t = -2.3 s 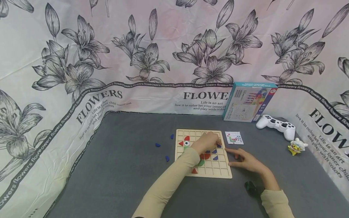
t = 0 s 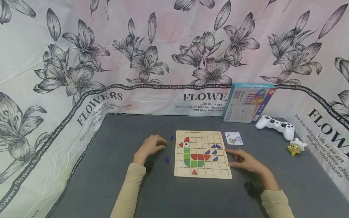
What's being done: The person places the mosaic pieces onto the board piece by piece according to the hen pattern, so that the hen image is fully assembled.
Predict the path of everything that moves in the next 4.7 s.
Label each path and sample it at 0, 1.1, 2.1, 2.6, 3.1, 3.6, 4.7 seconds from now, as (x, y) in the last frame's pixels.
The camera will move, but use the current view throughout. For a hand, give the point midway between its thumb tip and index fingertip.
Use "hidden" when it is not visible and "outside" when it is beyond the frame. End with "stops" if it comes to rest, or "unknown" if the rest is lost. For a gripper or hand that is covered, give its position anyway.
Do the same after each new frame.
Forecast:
blue semicircle mosaic piece: hidden (161, 147) (183, 149) (198, 151) (211, 151) (219, 151) (220, 153)
left hand: (169, 144) (164, 146) (186, 149) (202, 151) (213, 151) (221, 150) (220, 150)

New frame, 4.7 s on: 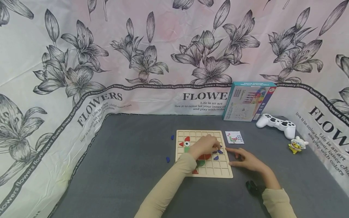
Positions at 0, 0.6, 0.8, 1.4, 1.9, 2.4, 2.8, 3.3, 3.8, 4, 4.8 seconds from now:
blue semicircle mosaic piece: (172, 137) (172, 137) (172, 138) (172, 138) (171, 138) (172, 139) (179, 140) (190, 145) (203, 151) (209, 152) (223, 157)
left hand: (221, 149) (204, 143) (196, 141) (180, 137) (175, 137) (175, 139) (183, 141) (194, 146) (207, 151) (213, 153) (226, 157)

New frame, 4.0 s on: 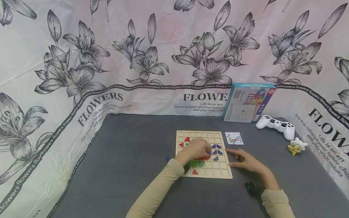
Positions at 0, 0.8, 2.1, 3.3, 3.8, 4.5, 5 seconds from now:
blue semicircle mosaic piece: (209, 153) (223, 157) stops
blue semicircle mosaic piece: (167, 159) (167, 159) (167, 159) hidden (168, 159) (175, 158) (180, 157)
left hand: (213, 154) (226, 158) (217, 156) (174, 156) (171, 160) (175, 157) (185, 159)

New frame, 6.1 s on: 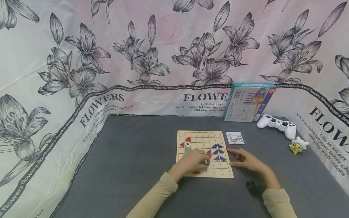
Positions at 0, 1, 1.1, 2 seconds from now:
blue semicircle mosaic piece: (207, 162) hidden hidden (224, 166)
left hand: (210, 165) (229, 166) (229, 166) (223, 164)

